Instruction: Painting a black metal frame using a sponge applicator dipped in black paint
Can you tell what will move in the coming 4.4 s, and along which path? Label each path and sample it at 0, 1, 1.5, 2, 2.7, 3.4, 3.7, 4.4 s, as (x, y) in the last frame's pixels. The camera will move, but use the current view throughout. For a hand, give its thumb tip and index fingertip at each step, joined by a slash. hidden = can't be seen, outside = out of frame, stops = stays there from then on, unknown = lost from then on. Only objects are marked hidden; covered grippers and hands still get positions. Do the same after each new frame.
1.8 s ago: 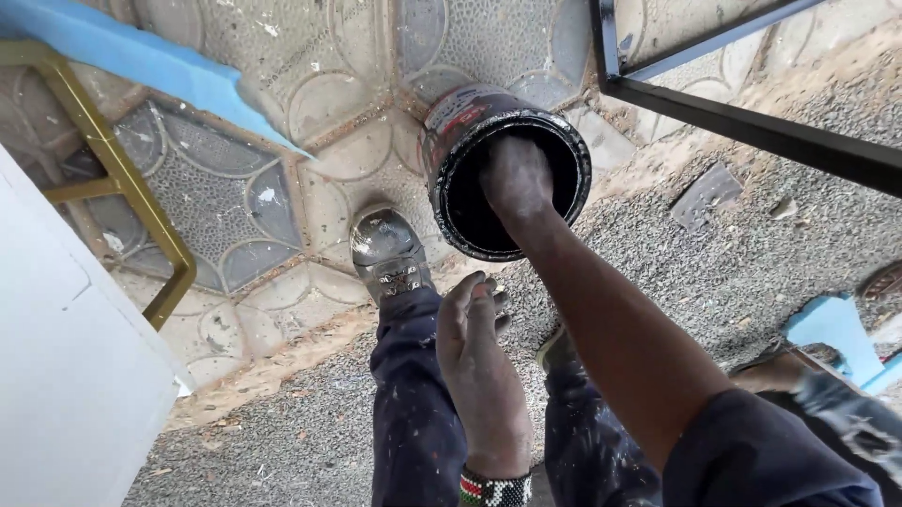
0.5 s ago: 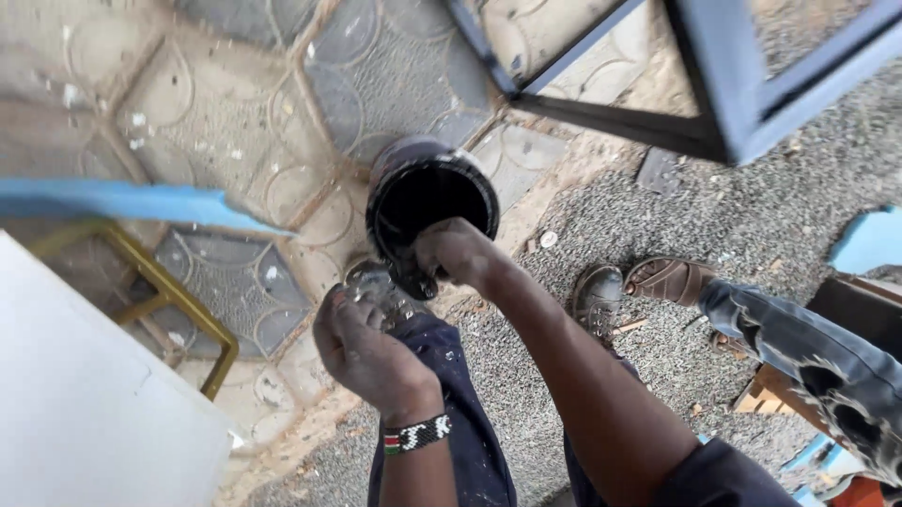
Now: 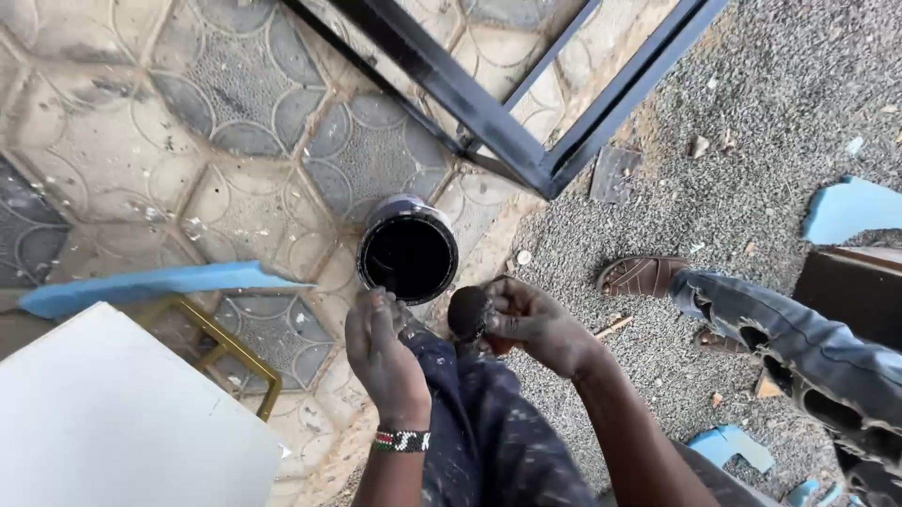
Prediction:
paint-soaked sponge applicator: (474, 315) (538, 275) (405, 74) (609, 231) outside outside outside outside
left hand: (375, 294)/(384, 289) (409, 284)/(427, 268) (316, 213)/(340, 208) (384, 225)/(408, 223) (232, 136)/(267, 127) outside outside outside
right hand: (484, 318)/(476, 300) (558, 293)/(545, 261) (403, 81)/(413, 77) (593, 235)/(606, 220) outside outside outside outside

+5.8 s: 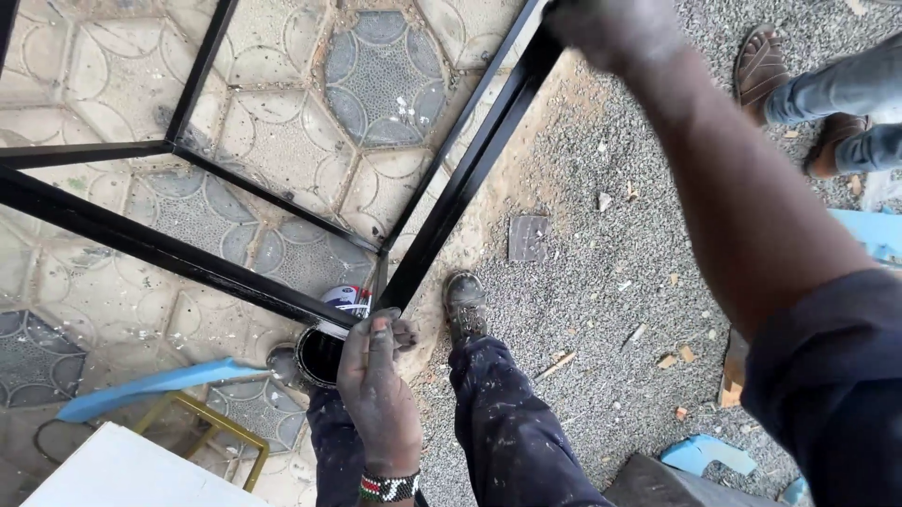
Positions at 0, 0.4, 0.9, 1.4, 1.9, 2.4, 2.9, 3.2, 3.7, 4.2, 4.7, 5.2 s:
paint-soaked sponge applicator: hidden (388, 298) outside (552, 70) (348, 420) (336, 330) (109, 239) outside (141, 261) (282, 352) (386, 418) (366, 374)
left hand: (376, 326)/(400, 321) (355, 335)/(370, 320) (397, 323)/(410, 312) (338, 356)/(352, 340) (231, 495)/(253, 474) outside/(257, 493) (185, 407)/(199, 389) (131, 387)/(152, 361) (176, 410)/(195, 385) (290, 482)/(303, 459) (362, 447)/(373, 431) (331, 411)/(339, 402)

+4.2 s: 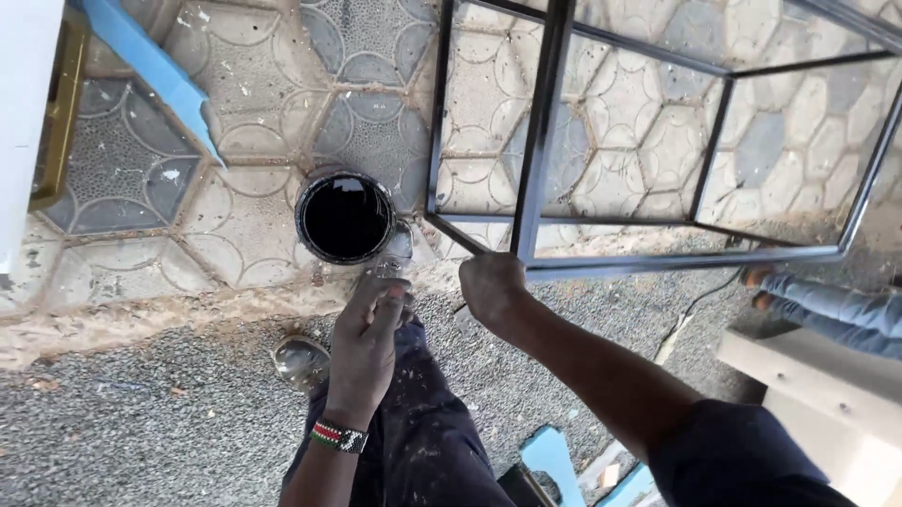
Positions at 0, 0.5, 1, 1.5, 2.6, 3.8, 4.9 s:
can of black paint: (345, 217) (345, 217) (345, 217) (345, 217) (342, 203) (340, 203) (309, 133)
paint-soaked sponge applicator: (432, 194) (382, 323) (387, 275) (370, 206) (341, 208) (322, 226) (356, 196)
left hand: (394, 287)/(409, 282) (320, 322)/(330, 321) (298, 264)/(294, 264) (301, 206)/(300, 221) (293, 232)/(292, 220) (302, 244)/(295, 222) (313, 204)/(304, 191)
right hand: (483, 287)/(484, 291) (379, 332)/(391, 315) (385, 287)/(396, 274) (377, 210)/(385, 208) (345, 208)/(344, 212) (330, 219)/(330, 222) (371, 201)/(357, 184)

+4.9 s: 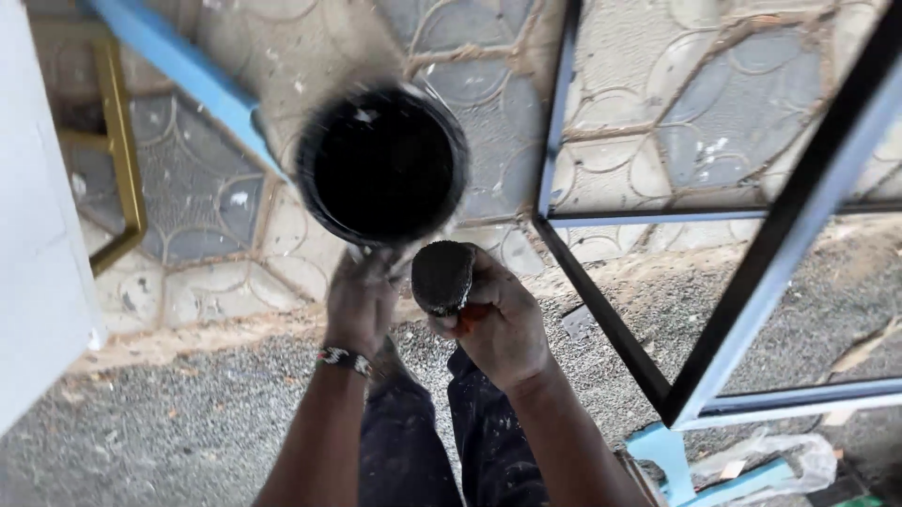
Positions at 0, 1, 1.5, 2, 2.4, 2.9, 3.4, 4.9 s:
can of black paint: (382, 162) outside stops
paint-soaked sponge applicator: (444, 280) (548, 205) outside outside (543, 207) (564, 207) outside (569, 145)
left hand: (393, 251)/(382, 231) (461, 194)/(466, 201) (466, 103)/(474, 117) (467, 100)/(479, 117) (479, 165)/(494, 175) (486, 186)/(498, 195) (545, 80)/(548, 102) (513, 132)/(518, 146)
right hand: (464, 288)/(445, 260) (552, 211)/(544, 203) outside outside (545, 209)/(548, 210) (565, 213)/(561, 206) outside (565, 144)/(578, 147)

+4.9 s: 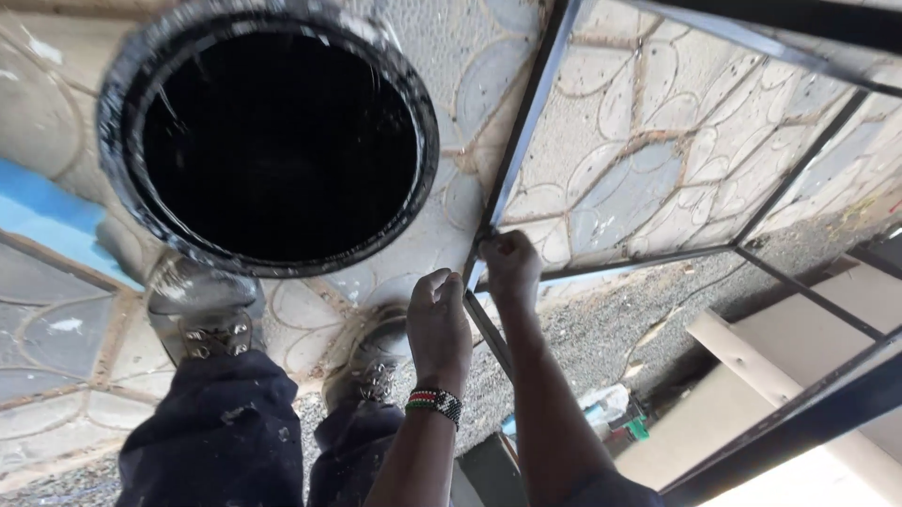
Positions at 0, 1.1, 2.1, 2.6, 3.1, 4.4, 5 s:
can of black paint: (268, 134) (268, 134) (268, 134) (268, 134) (277, 179) (431, 466) (389, 195)
paint-soaked sponge applicator: (488, 242) hidden hidden (442, 311) (409, 393) outside (462, 264)
left hand: (454, 275)/(450, 270) (418, 281)/(421, 264) (386, 326)/(385, 311) (244, 282)/(216, 245) (256, 279)/(219, 234) (379, 473)/(369, 447) (300, 278)/(294, 212)
right hand: (485, 244)/(494, 242) (514, 128)/(529, 118) (438, 300)/(443, 301) (459, 314)/(455, 312) (432, 394)/(424, 405) outside (450, 296)/(471, 248)

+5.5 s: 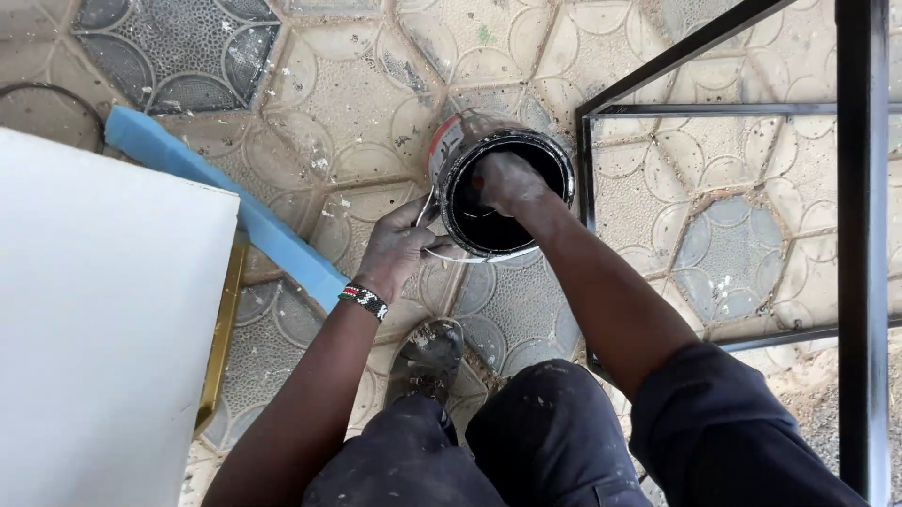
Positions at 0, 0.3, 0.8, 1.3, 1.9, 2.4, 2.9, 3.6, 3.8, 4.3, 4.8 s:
can of black paint: (500, 186) (499, 186) (505, 180) (506, 183) (501, 175) (467, 133) (433, 93) stops
paint-soaked sponge applicator: (478, 186) (473, 188) (501, 197) (512, 192) (489, 197) (563, 171) (601, 133) (679, 69) (591, 118) (773, 18) (612, 109)
left hand: (435, 241)/(440, 195) (435, 245)/(437, 196) (451, 234)/(448, 187) (456, 241)/(451, 187) (454, 237)/(447, 183) (426, 214)/(414, 171) (529, 172)/(517, 187) (542, 166)/(545, 165) (564, 147)/(565, 148) (570, 146)/(572, 150) (550, 145)/(554, 149)
right hand: (484, 197)/(480, 174) (476, 196)/(483, 183) (503, 183)/(506, 188) (522, 177)/(527, 182) (500, 182)/(499, 189) (571, 174)/(566, 159) (605, 138)/(611, 140) (684, 78)/(687, 84) (594, 120)/(601, 123) (778, 33)/(770, 38) (623, 109)/(631, 106)

